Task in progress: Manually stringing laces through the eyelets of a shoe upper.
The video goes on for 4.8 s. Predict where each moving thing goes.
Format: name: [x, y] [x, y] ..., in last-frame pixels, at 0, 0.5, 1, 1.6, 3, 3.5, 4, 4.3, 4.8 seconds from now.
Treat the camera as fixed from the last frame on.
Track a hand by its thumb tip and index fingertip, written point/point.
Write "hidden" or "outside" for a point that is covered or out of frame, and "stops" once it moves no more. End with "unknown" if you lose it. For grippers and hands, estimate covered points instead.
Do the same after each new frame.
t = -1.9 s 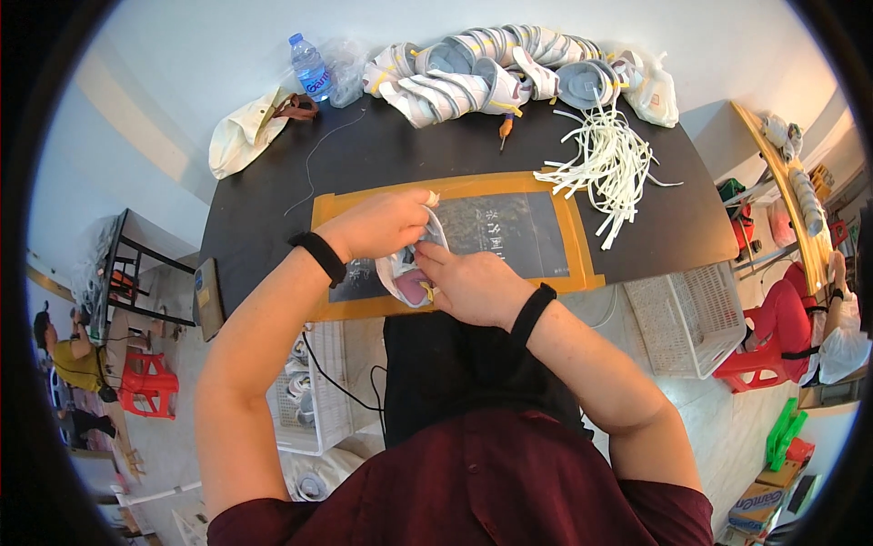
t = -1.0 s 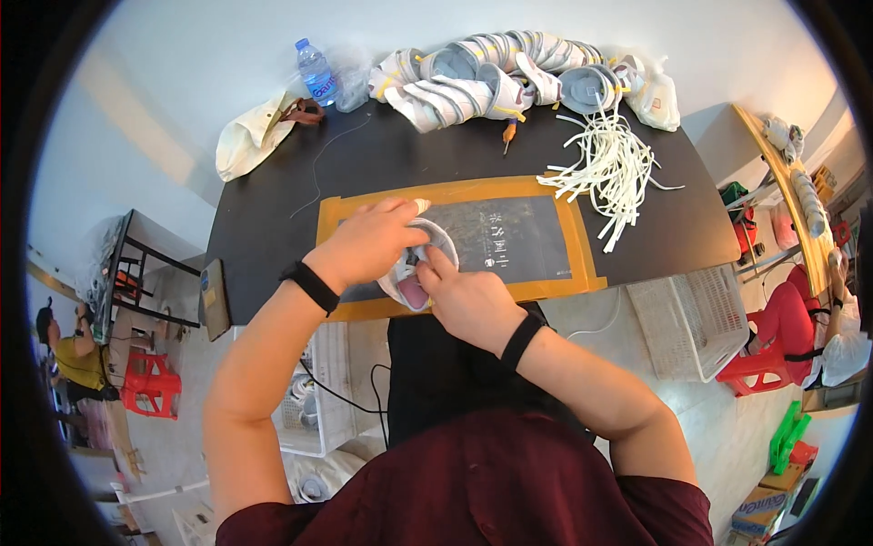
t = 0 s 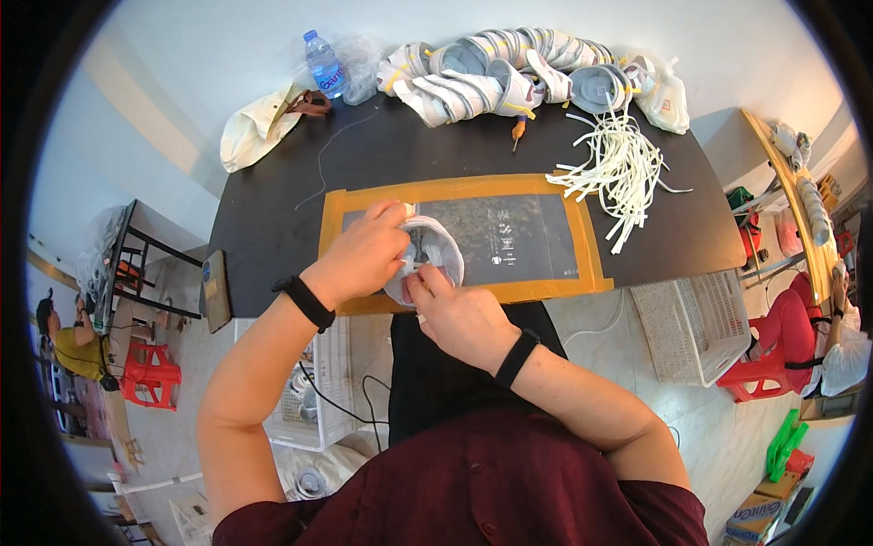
white and pink shoe upper: [427, 259] [427, 258] [432, 256] [426, 253] [425, 249] [411, 319] [449, 368] [445, 373] [357, 368]
left hand: [398, 256]/[396, 249] [399, 253]/[400, 244] [400, 255]/[405, 245] [401, 244]/[403, 237] [399, 250]/[400, 245] [375, 283]/[387, 277] [396, 325]/[413, 332] [422, 333]/[435, 334] [357, 400]/[334, 361]
right hand: [429, 316]/[418, 280] [422, 311]/[416, 262] [421, 310]/[417, 269] [417, 302]/[418, 266] [411, 291]/[415, 258] [454, 374]/[431, 333] [471, 371]/[460, 356] [461, 380]/[449, 376] [416, 378]/[406, 372]

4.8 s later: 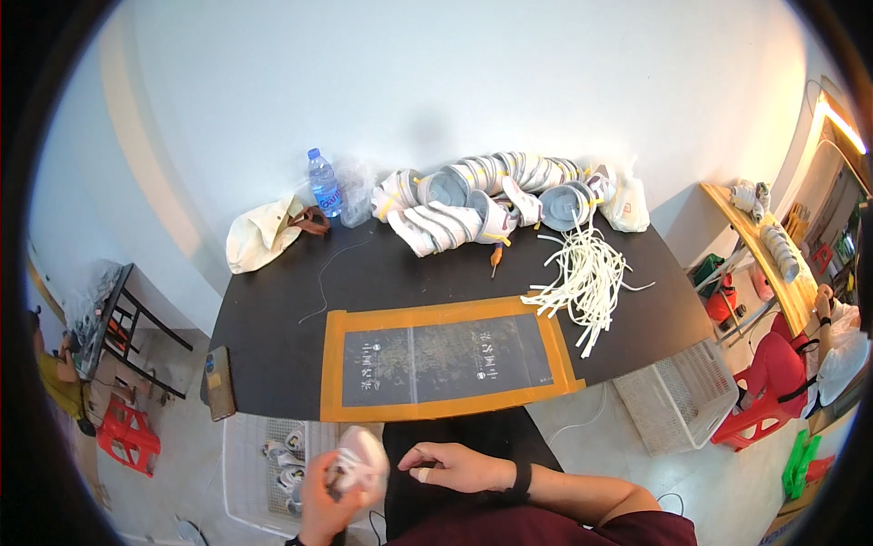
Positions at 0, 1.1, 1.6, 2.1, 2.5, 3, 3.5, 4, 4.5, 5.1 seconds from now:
white and pink shoe upper: [411, 233] [410, 233] [428, 340] [454, 417] [451, 403] [451, 371] [451, 378] [411, 360] [441, 377] [439, 369]
white shoelace: hidden hidden hidden hidden hidden hidden hidden hidden [532, 295] [485, 342]
green-handled lacing hook: hidden hidden [517, 362] hidden hidden hidden hidden hidden hidden [470, 368]
left hand: [358, 492]/[337, 457] [403, 228]/[401, 230] [380, 333]/[386, 327] [417, 419]/[418, 409] [441, 415]/[450, 408] [445, 393]/[448, 385] [448, 417]/[458, 399] [386, 379]/[382, 371] [423, 392]/[425, 384] [433, 387]/[433, 377]
right hand: [415, 473]/[405, 468] [481, 380]/[479, 378] [488, 371]/[488, 349] [473, 406]/[474, 354] [474, 395]/[479, 347] [472, 399]/[465, 399] [462, 403]/[451, 408] [544, 357]/[538, 349] [535, 297]/[537, 294] [460, 382]/[457, 378]

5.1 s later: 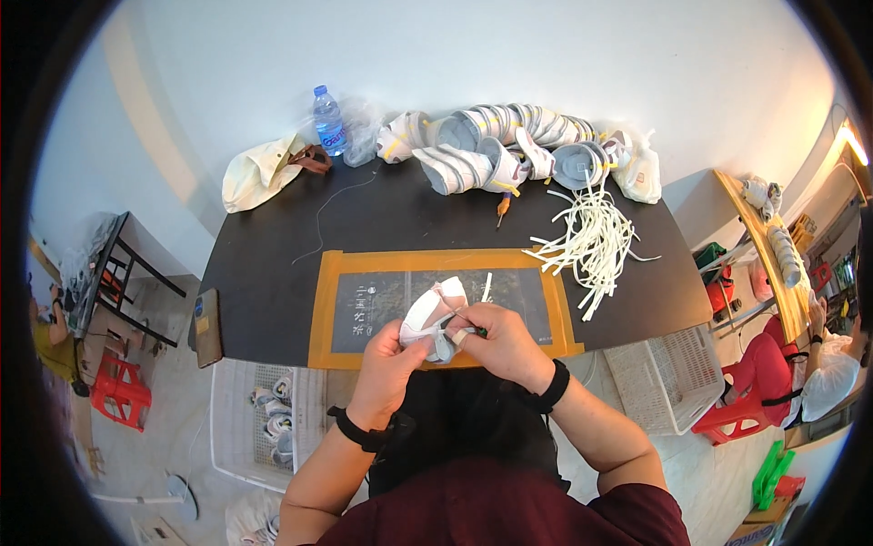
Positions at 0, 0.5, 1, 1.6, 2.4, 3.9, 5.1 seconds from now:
white shoelace: [484, 295] [481, 299] [478, 311] [478, 315] [466, 314] [467, 293] [458, 291]
green-handled lacing hook: [467, 321] [466, 322] [447, 331] [445, 336] hidden hidden hidden
right hand: [456, 335]/[452, 330] [454, 337]/[451, 331] [453, 344]/[449, 339] [454, 343]/[441, 343] [447, 344]/[434, 337] [461, 341]/[456, 335] [458, 327]/[447, 321]

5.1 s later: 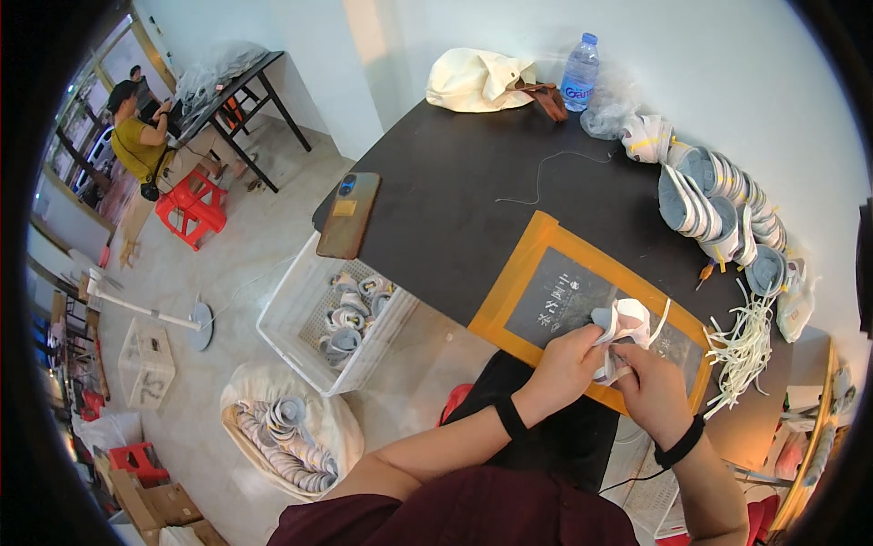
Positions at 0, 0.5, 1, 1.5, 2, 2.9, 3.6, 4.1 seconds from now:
white and pink shoe upper: [621, 336] [617, 337] [617, 341] [597, 441] [592, 459] [632, 422] [598, 390] [584, 388]
white shoelace: [651, 336] [644, 341] [640, 345] [582, 477] [588, 504] [602, 423] [595, 410] [581, 403]
left hand: [603, 349]/[603, 338] [603, 352]/[604, 342] [597, 343]/[604, 338] [565, 452]/[582, 449] [567, 475]/[581, 474] [577, 430]/[600, 422] [586, 388]/[589, 385] [564, 381]/[574, 374]
right hand: [630, 368]/[623, 355] [610, 366]/[613, 362] [640, 418]/[646, 412] [618, 434]/[614, 419] [597, 470]/[586, 453] [672, 443]/[674, 427] [600, 425]/[599, 413] [632, 434]/[631, 415]

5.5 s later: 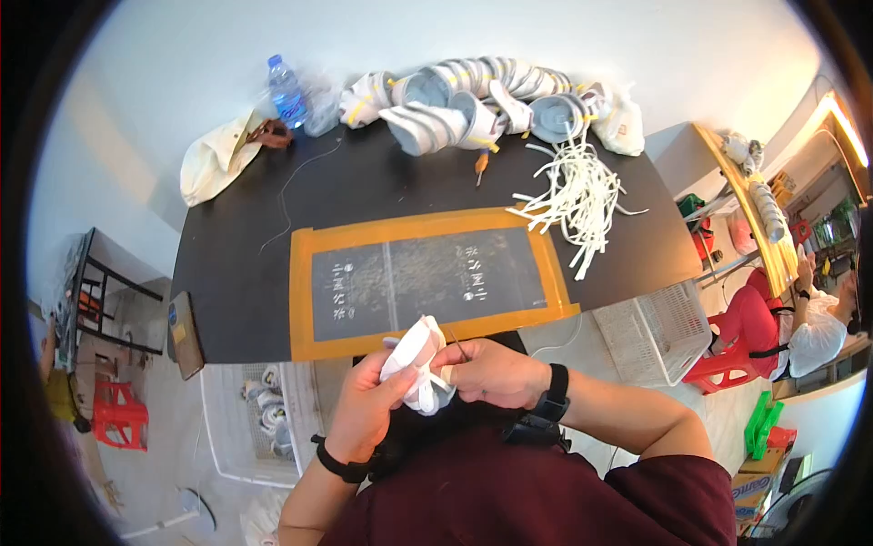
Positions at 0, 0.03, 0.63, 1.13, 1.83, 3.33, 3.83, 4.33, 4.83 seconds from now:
white and pink shoe upper: [419, 364] [418, 365] [400, 356] [384, 354] [383, 355] [340, 308] [372, 343] [387, 329] [379, 299]
white shoelace: [427, 379] [426, 380] [414, 371] [397, 366] [393, 376] [356, 320] [376, 360] [421, 322] [398, 306]
green-handled lacing hook: [462, 352] [459, 351] hidden hidden hidden hidden hidden [469, 290] [446, 285]
left hand: [409, 369]/[414, 354] [409, 369]/[416, 354] [379, 361]/[383, 349] [351, 358]/[353, 335] [367, 366]/[365, 360] [336, 335]/[330, 293] [331, 359]/[357, 324] [380, 338]/[380, 300] [370, 310]/[368, 287]
right hand: [435, 374]/[424, 371] [433, 377]/[424, 375] [431, 369]/[427, 371] [454, 368]/[441, 374] [400, 390]/[402, 374] [384, 322]/[384, 323] [421, 355]/[410, 342] [429, 310]/[424, 313] [416, 293]/[407, 294]

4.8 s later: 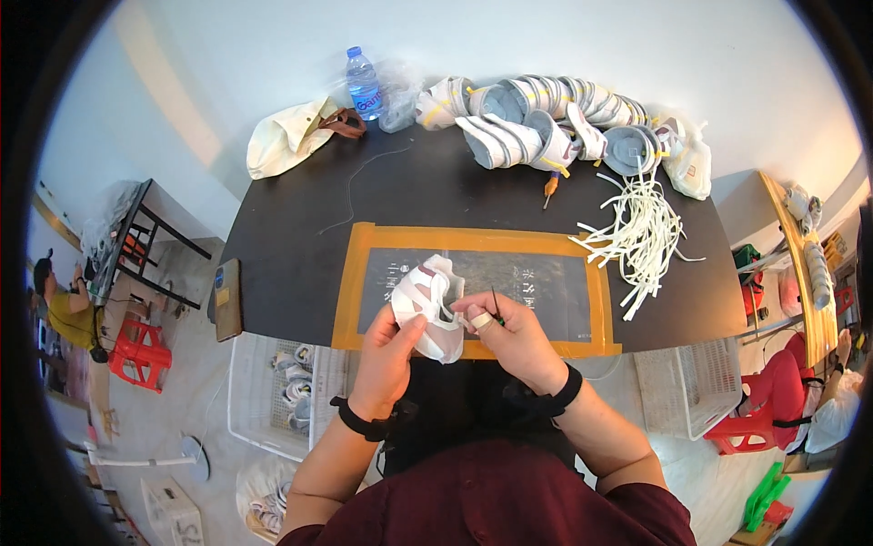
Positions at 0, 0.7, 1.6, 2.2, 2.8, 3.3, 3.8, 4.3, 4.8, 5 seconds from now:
white and pink shoe upper: [428, 308] [424, 312] [426, 318] [420, 317] [411, 300] [410, 303] [414, 298] [433, 305] stops
white shoelace: [446, 319] [438, 327] [431, 331] [433, 331] [419, 314] [419, 319] [424, 312] hidden hidden hidden
green-handled lacing hook: [496, 307] [514, 320] [462, 319] [472, 323] [441, 327] [434, 326] hidden hidden hidden hidden
left hand: [418, 318]/[420, 295] [414, 326]/[413, 302] [424, 340]/[422, 310] [424, 336]/[420, 310] [419, 326]/[410, 302] unknown
right hand: [466, 310]/[457, 309] [479, 329]/[472, 322] [444, 336]/[450, 331] [456, 329]/[464, 318] [446, 337]/[440, 332] [447, 336]/[440, 333] [445, 321]/[446, 315] [444, 326]/[447, 325] [452, 334]/[451, 324] [440, 321]/[434, 314]

